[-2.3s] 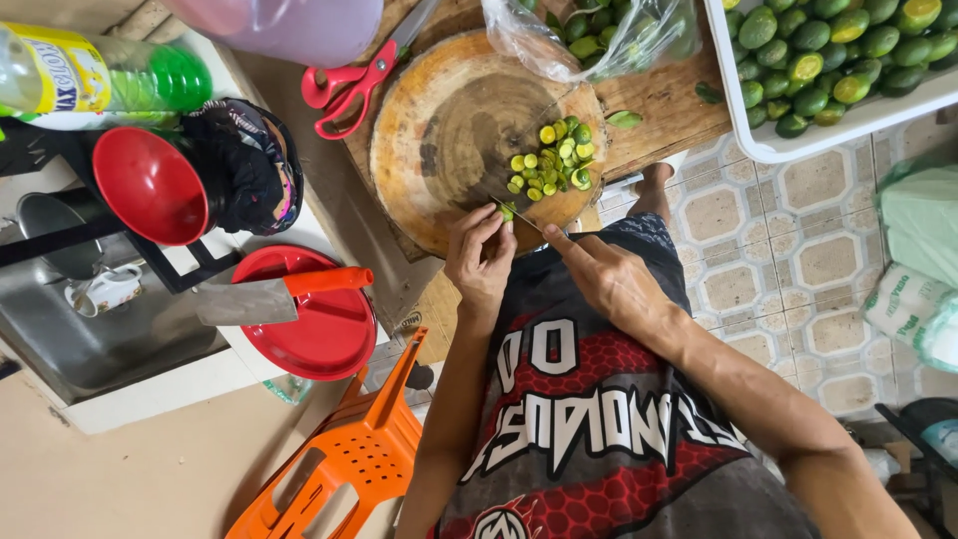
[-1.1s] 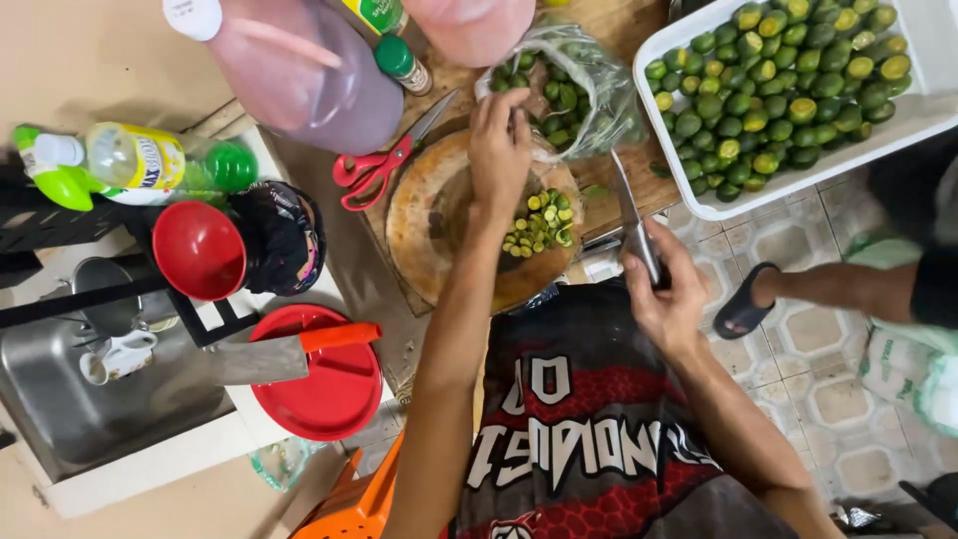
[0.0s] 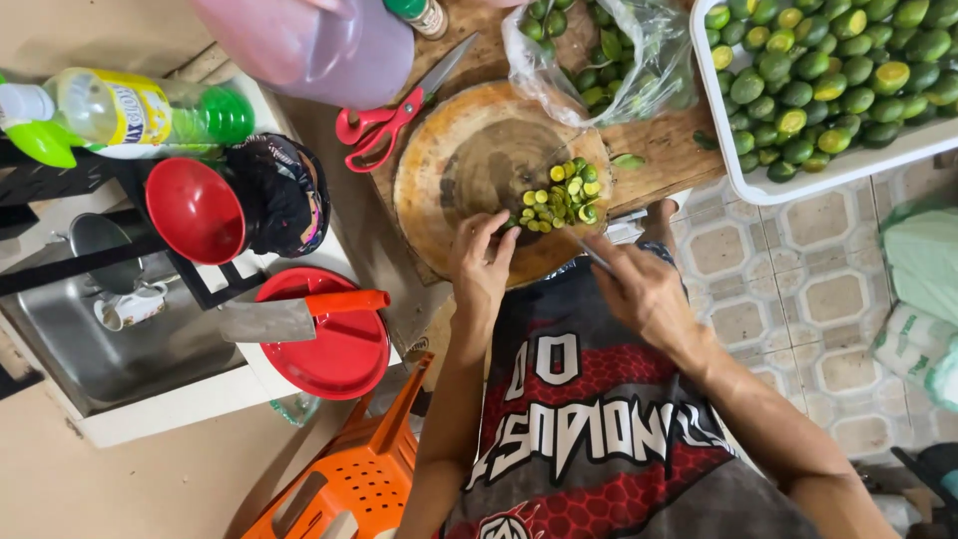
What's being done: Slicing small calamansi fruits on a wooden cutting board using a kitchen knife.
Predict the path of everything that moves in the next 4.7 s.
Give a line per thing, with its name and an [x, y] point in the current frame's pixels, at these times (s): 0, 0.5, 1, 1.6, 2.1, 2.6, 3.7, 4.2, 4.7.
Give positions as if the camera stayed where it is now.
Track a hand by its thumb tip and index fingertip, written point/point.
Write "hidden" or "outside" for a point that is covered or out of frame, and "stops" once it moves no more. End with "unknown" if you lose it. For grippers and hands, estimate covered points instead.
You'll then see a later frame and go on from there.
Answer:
small steel kitchen knife: [584, 249] [551, 248] [542, 238] [557, 244] [787, 306] [828, 331] [662, 241] [598, 270] [570, 274]
small green calamansi: [512, 220] [514, 218] [516, 220] [507, 223] [895, 135] hidden hidden hidden hidden
small green calamansi: hidden hidden hidden hidden hidden hidden [578, 232] [531, 247] [526, 250]
left hand: [513, 225]/[504, 210] [518, 226]/[510, 218] [518, 223]/[511, 221] [509, 227]/[494, 218] [894, 146]/[920, 121] [563, 73]/[565, 49] [588, 249]/[578, 220] [536, 256]/[528, 244] [528, 254]/[526, 250]
right hand: [598, 272]/[590, 244] [591, 279]/[565, 251] [575, 264]/[545, 238] [577, 277]/[567, 259] [776, 347]/[806, 312] [804, 362]/[854, 338] [664, 276]/[678, 243] [618, 296]/[609, 269] [606, 299]/[576, 272]

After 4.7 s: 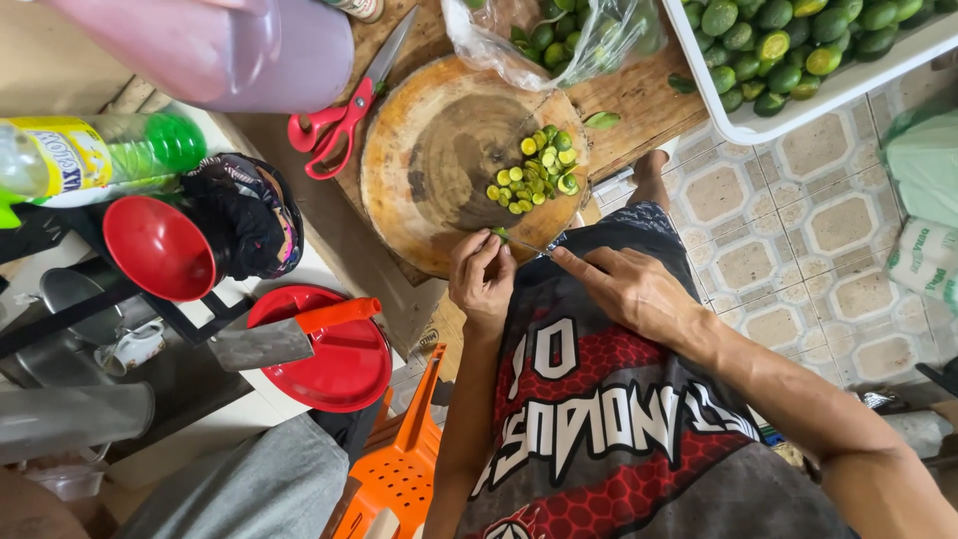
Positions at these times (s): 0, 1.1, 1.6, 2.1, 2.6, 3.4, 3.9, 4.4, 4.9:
small steel kitchen knife: [548, 255] [548, 255] [731, 241] [708, 236] [682, 229] [574, 257] [573, 253] [585, 250] [557, 250]
small green calamansi: [500, 235] [503, 242] [740, 85] hidden hidden hidden hidden hidden hidden
small green calamansi: hidden hidden hidden hidden [539, 32] [517, 232] [521, 234] [515, 231] [513, 229]
left hand: [503, 240]/[500, 235] [503, 246]/[501, 245] [740, 91]/[749, 70] [518, 6]/outside [539, 41]/[543, 5] [521, 240]/[515, 230] [524, 240]/[519, 240] [529, 234]/[506, 228] [524, 238]/[509, 231]
right hand: [589, 275]/[553, 252] [580, 274]/[554, 248] [727, 284]/[751, 246] [705, 270]/[719, 236] [682, 266]/[692, 230] [606, 283]/[586, 260] [619, 288]/[593, 261] [617, 277]/[602, 252] [602, 277]/[573, 252]

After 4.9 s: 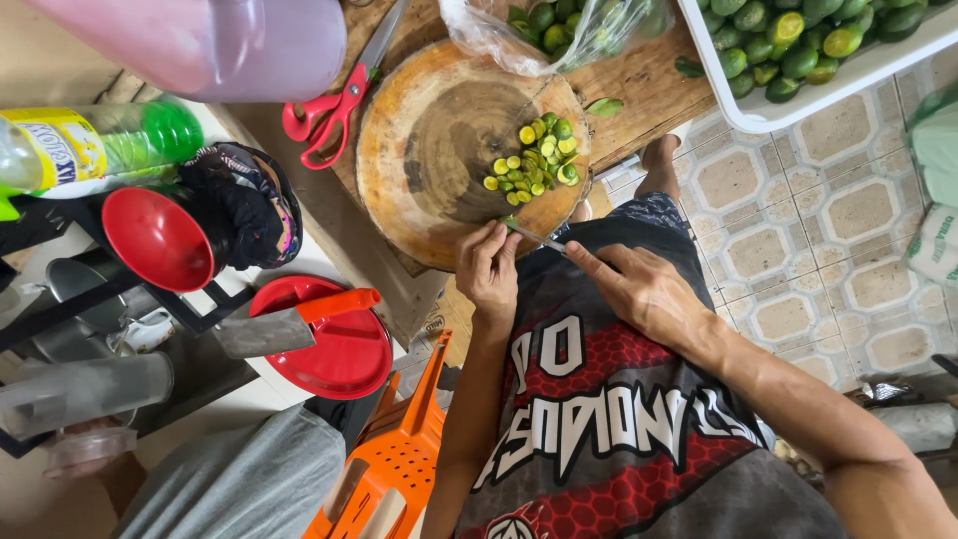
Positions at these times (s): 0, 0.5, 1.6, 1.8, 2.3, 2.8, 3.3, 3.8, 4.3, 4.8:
small steel kitchen knife: [554, 246] [515, 227] [734, 248] [690, 240] [641, 223] [564, 247] [540, 246] [535, 241] [568, 251] [677, 221]
small green calamansi: hidden hidden hidden hidden [520, 48] [491, 226] [495, 221] [492, 222] [480, 220] hidden
left hand: [521, 232]/[506, 226] [515, 232]/[503, 228] [544, 30]/[556, 5] [550, 26]/outside [507, 60]/[506, 35] [491, 231]/[487, 222] [496, 227]/[493, 222] [493, 227]/[491, 226] [479, 230]/[469, 222] [668, 38]/[685, 14]
right hand: [601, 274]/[571, 248] [561, 249]/[526, 223] [719, 284]/[743, 251] [691, 271]/[704, 237] [644, 259]/[654, 223] [589, 273]/[568, 246] [585, 272]/[553, 243] [579, 267]/[544, 238] [591, 274]/[573, 248] [668, 261]/[700, 225]

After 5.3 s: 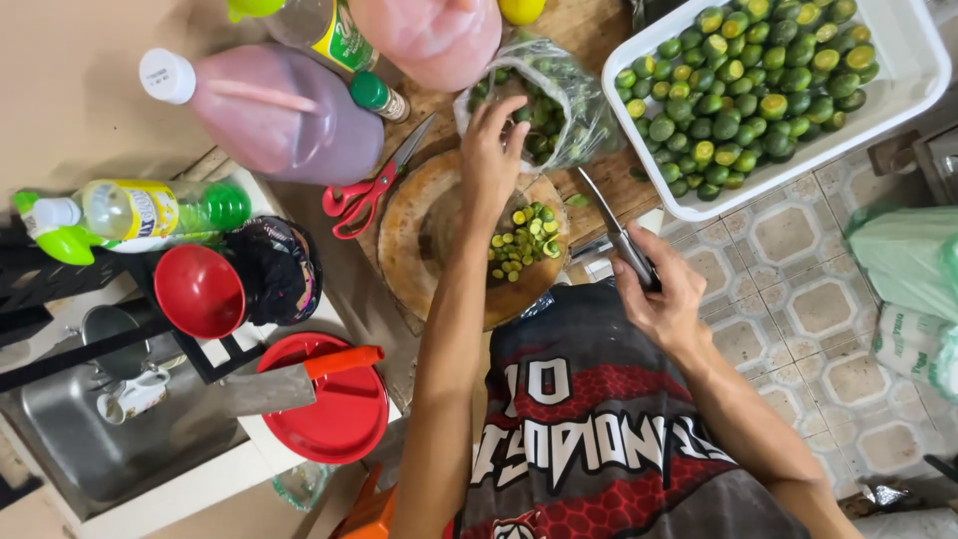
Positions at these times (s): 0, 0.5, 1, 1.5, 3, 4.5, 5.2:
small steel kitchen knife: [618, 232] [528, 257] [500, 290] [508, 304] [692, 307] [625, 254] [600, 252]
small green calamansi: [521, 114] [459, 282] [467, 286] [469, 283] hidden hidden hidden
small green calamansi: hidden hidden hidden hidden hidden [519, 143] [479, 277]
left hand: [525, 125]/[523, 99] [460, 293]/[452, 270] [478, 286]/[463, 284] [477, 286]/[466, 283] [696, 204]/[701, 176] [505, 139]/[510, 108] [480, 282]/[472, 264]
right hand: [622, 264]/[635, 232] [538, 286]/[539, 254] [532, 314]/[513, 297] [544, 325]/[517, 303] [681, 333]/[708, 306] [633, 282]/[633, 249] [618, 280]/[608, 247]

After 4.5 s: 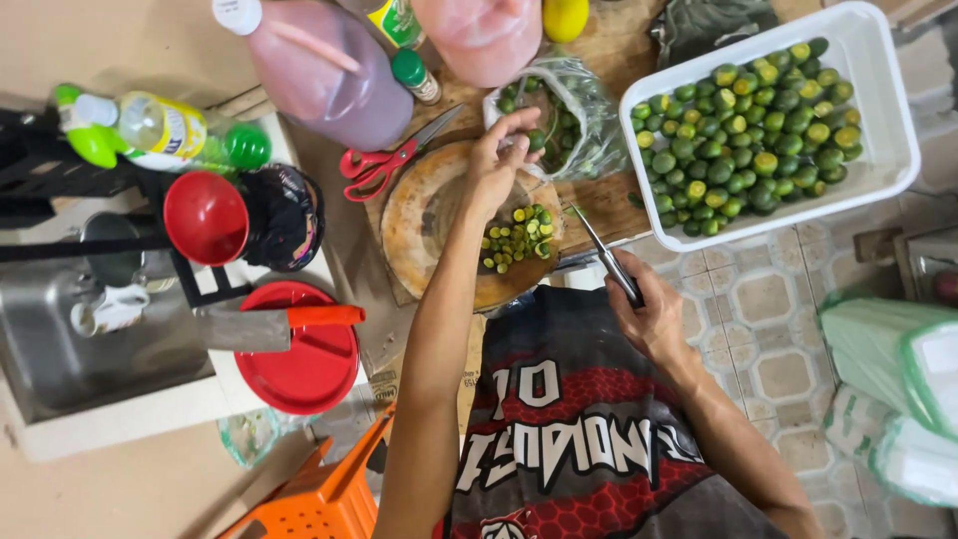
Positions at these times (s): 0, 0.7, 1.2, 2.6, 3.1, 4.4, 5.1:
small steel kitchen knife: [605, 255] [584, 250] [502, 289] [489, 284] [468, 268] [533, 258] [729, 263]
small green calamansi: [534, 139] [472, 253] [449, 258] [452, 255] [454, 256] [457, 261] hidden
left hand: [522, 133]/[533, 106] [472, 256]/[468, 240] [455, 265]/[442, 256] [455, 262]/[448, 254] [455, 260]/[448, 255] [453, 273]/[444, 255] [556, 144]/[566, 126]
right hand: [606, 281]/[613, 251] [594, 279]/[592, 247] [519, 309]/[508, 290] [512, 307]/[497, 285] [491, 287]/[468, 263] [533, 275]/[533, 248] [709, 293]/[735, 271]

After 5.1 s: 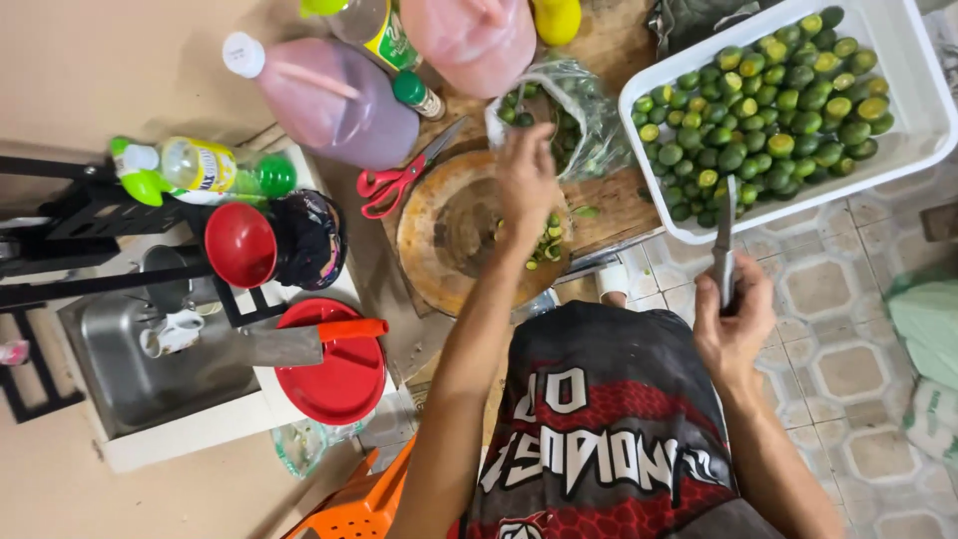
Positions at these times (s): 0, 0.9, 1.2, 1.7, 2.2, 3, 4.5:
small steel kitchen knife: [726, 247] [550, 286] [516, 290] [507, 295] [499, 289] [536, 264] [573, 266]
left hand: [543, 143]/[551, 125] [471, 284]/[461, 273] [467, 282]/[460, 272] [471, 276]/[463, 270] [471, 278]/[464, 273] [477, 277]/[472, 264] [472, 265]/[469, 250]
right hand: [707, 280]/[734, 255] [564, 311]/[555, 285] [536, 314]/[521, 289] [539, 314]/[510, 295] [529, 310]/[503, 289] [550, 294]/[541, 259] [577, 295]/[582, 264]

